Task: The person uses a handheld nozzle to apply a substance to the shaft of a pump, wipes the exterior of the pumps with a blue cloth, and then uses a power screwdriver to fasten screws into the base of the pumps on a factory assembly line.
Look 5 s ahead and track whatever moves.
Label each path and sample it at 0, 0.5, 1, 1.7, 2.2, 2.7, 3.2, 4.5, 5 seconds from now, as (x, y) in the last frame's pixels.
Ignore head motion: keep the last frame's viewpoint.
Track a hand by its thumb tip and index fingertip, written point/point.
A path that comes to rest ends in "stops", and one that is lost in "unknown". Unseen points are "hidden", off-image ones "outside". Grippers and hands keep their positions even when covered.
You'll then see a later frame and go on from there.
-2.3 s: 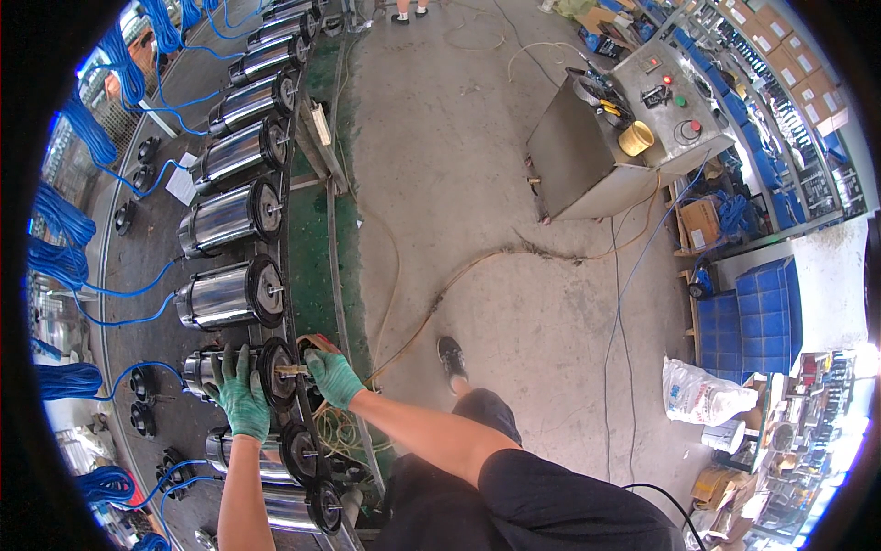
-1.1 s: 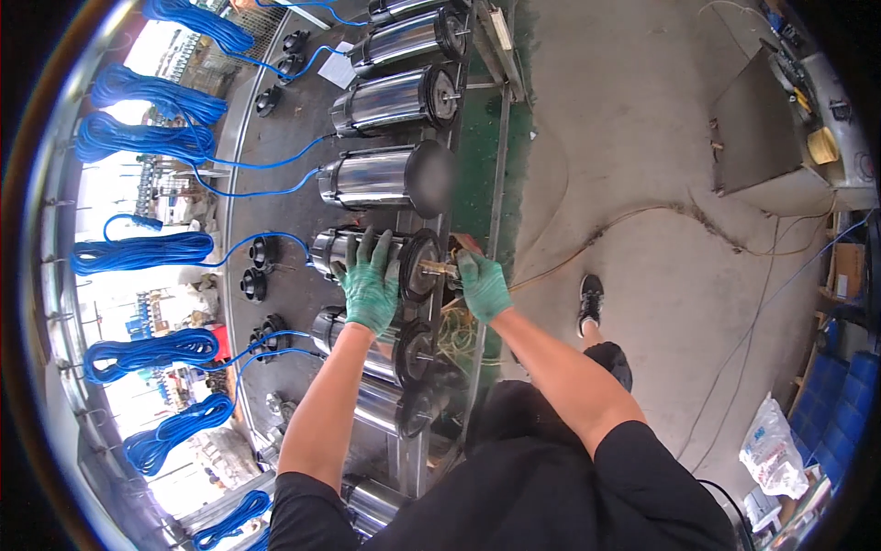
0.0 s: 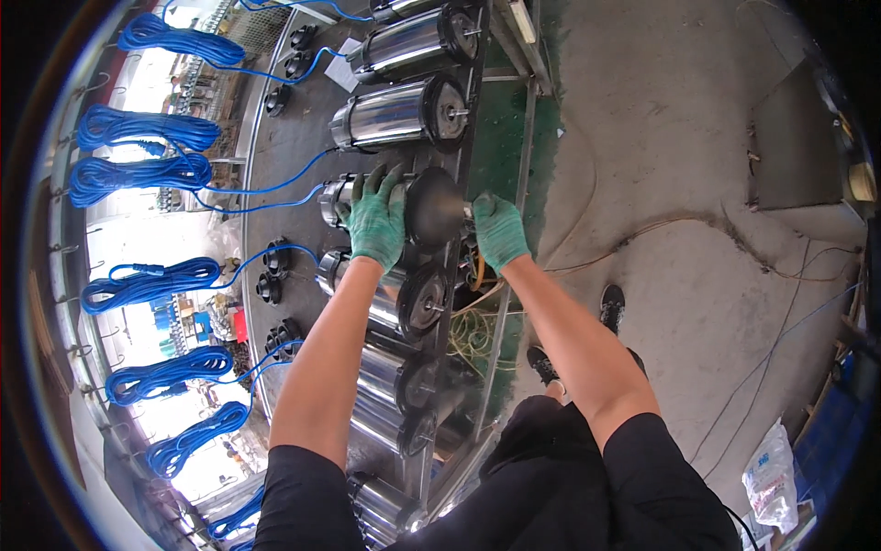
handheld brass-tipped nozzle with hose: (471, 211) (456, 213) (448, 220) (453, 219) (455, 218) (455, 217) (456, 216) (471, 217) (493, 132)
left hand: (400, 189)/(398, 169) (395, 191)/(393, 172) (386, 199)/(380, 181) (391, 200)/(386, 182) (393, 201)/(389, 180) unknown
right hand: (474, 196)/(473, 209) (468, 195)/(464, 210) (458, 206)/(456, 214) (462, 204)/(460, 216) (464, 202)/(461, 217) (464, 200)/(463, 214) (464, 200)/(463, 217) (477, 195)/(479, 203) (513, 114)/(504, 146)

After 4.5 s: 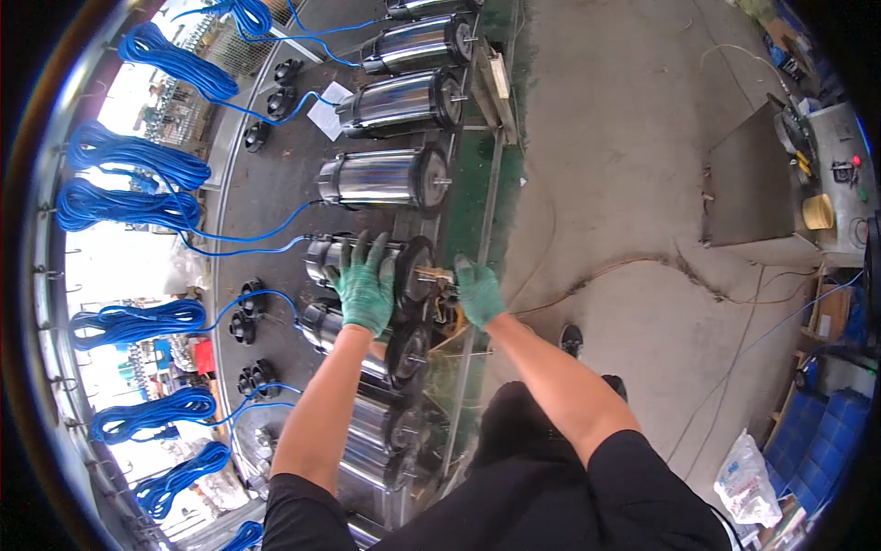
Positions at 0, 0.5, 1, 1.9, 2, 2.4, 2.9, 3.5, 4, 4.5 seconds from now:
handheld brass-tipped nozzle with hose: (446, 278) (468, 200) (450, 199) (440, 200) stops
left hand: (389, 262)/(383, 238) (381, 182)/(374, 158) (395, 169)/(395, 152) (387, 170)/(386, 159) stops
right hand: (453, 260)/(452, 264) (488, 185)/(476, 212) (461, 184)/(456, 205) (453, 184)/(449, 198) stops

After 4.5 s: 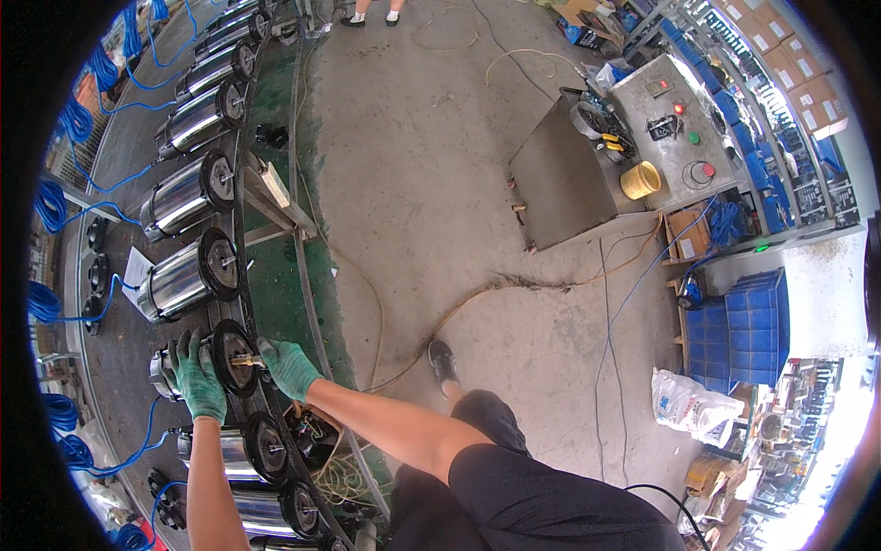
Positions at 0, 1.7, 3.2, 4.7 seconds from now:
handheld brass-tipped nozzle with hose: (256, 361) (270, 269) (250, 266) (241, 266)
left hand: (201, 351)/(196, 336) (179, 274)/(175, 256) (188, 261)/(189, 252) (184, 264)/(183, 258)
right hand: (257, 342)/(262, 354) (277, 253)/(273, 277) (252, 245)/(259, 271) (244, 246)/(252, 270)

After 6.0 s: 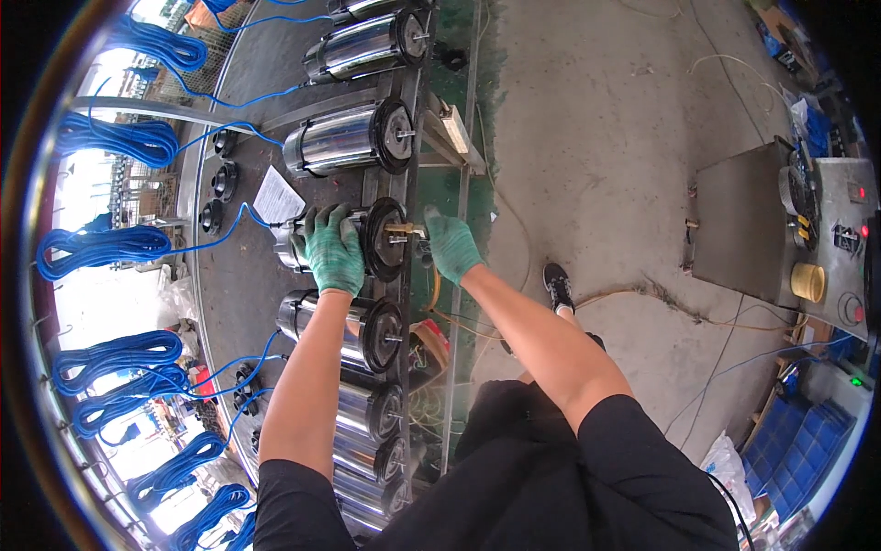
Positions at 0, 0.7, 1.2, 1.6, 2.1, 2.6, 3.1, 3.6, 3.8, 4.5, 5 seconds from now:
handheld brass-tipped nozzle with hose: (417, 231) (408, 230) (407, 237) (475, 188) (455, 147) (429, 143) (425, 140) (396, 196) (383, 212) (364, 199) (448, 144)
left hand: (346, 222)/(347, 206) (342, 220)/(338, 207) (342, 233)/(337, 212) (346, 217)/(343, 203) (337, 219)/(336, 209) (338, 217)/(337, 206) (336, 214)/(332, 204) (345, 220)/(302, 246) (343, 230)/(298, 254) (340, 241)/(348, 228) (336, 243)/(346, 232)
right hand: (424, 209)/(428, 236) (417, 212)/(416, 228) (412, 222)/(405, 235) (488, 174)/(481, 198) (468, 129)/(458, 155) (437, 131)/(434, 150) (433, 128)/(432, 148) (406, 210)/(401, 192) (395, 221)/(385, 206) (375, 206)/(366, 186) (441, 168)/(438, 154)

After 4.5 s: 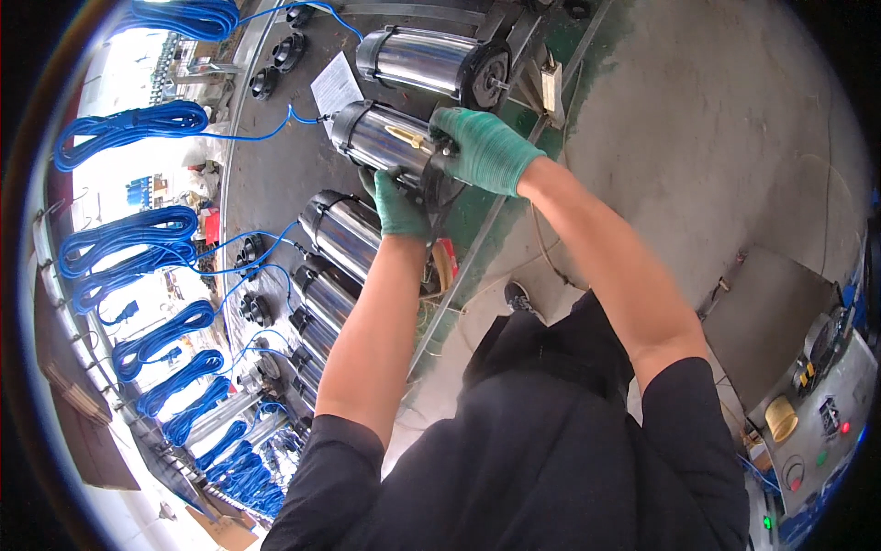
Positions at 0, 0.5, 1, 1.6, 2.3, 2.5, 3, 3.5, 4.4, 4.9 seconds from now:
handheld brass-tipped nozzle with hose: (429, 143) (540, 122) (580, 155) (528, 108) (513, 99) (516, 95) (501, 94) (494, 95) (515, 104) (511, 103)
left hand: (390, 165)/(403, 153) (385, 166)/(399, 156) (369, 163)/(349, 153) (427, 63)/(420, 41) (457, 54)/(458, 38) (458, 54)/(458, 37) (439, 55)/(442, 41) (438, 53)/(440, 40) unknown
right hand: (438, 155)/(437, 130) (522, 146)/(525, 126) (567, 169)/(570, 146) (542, 107)/(534, 107) (532, 93)/(521, 106) (526, 89)/(528, 100) (517, 93)/(517, 94) (509, 94)/(507, 93) (529, 96)/(522, 102) (519, 97)/(516, 98)

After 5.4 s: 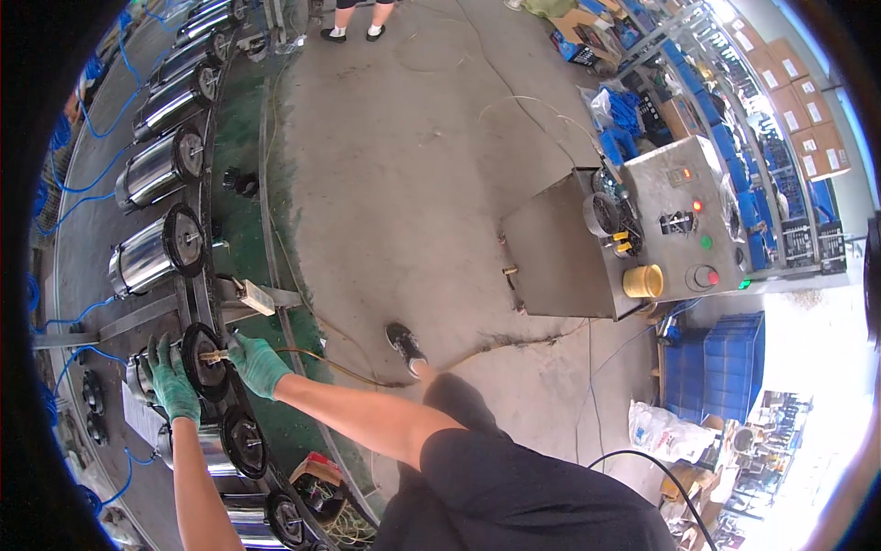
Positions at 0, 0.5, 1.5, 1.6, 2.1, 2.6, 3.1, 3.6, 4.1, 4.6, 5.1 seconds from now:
handheld brass-tipped nozzle with hose: (223, 355) (225, 353) (234, 347) (234, 349) (242, 293) (216, 244) (212, 232) (212, 233) (188, 258) (195, 252) (209, 249)
left hand: (172, 350)/(165, 336) (171, 351)/(164, 336) (184, 353)/(178, 332) (182, 345)/(171, 331) (172, 354)/(159, 335) (157, 246)/(148, 224) (164, 241)/(167, 224) (165, 250)/(166, 226) (143, 279)/(139, 260) (145, 272)/(145, 246) (169, 270)/(162, 248)
right hand: (229, 346)/(233, 337) (230, 342)/(235, 342) (237, 349)/(240, 346) (239, 338)/(243, 334) (252, 278)/(248, 289) (221, 230)/(222, 245) (215, 218)/(219, 228) (213, 220)/(217, 232) (196, 254)/(200, 250) (201, 248)/(208, 242) (210, 252)/(211, 251)

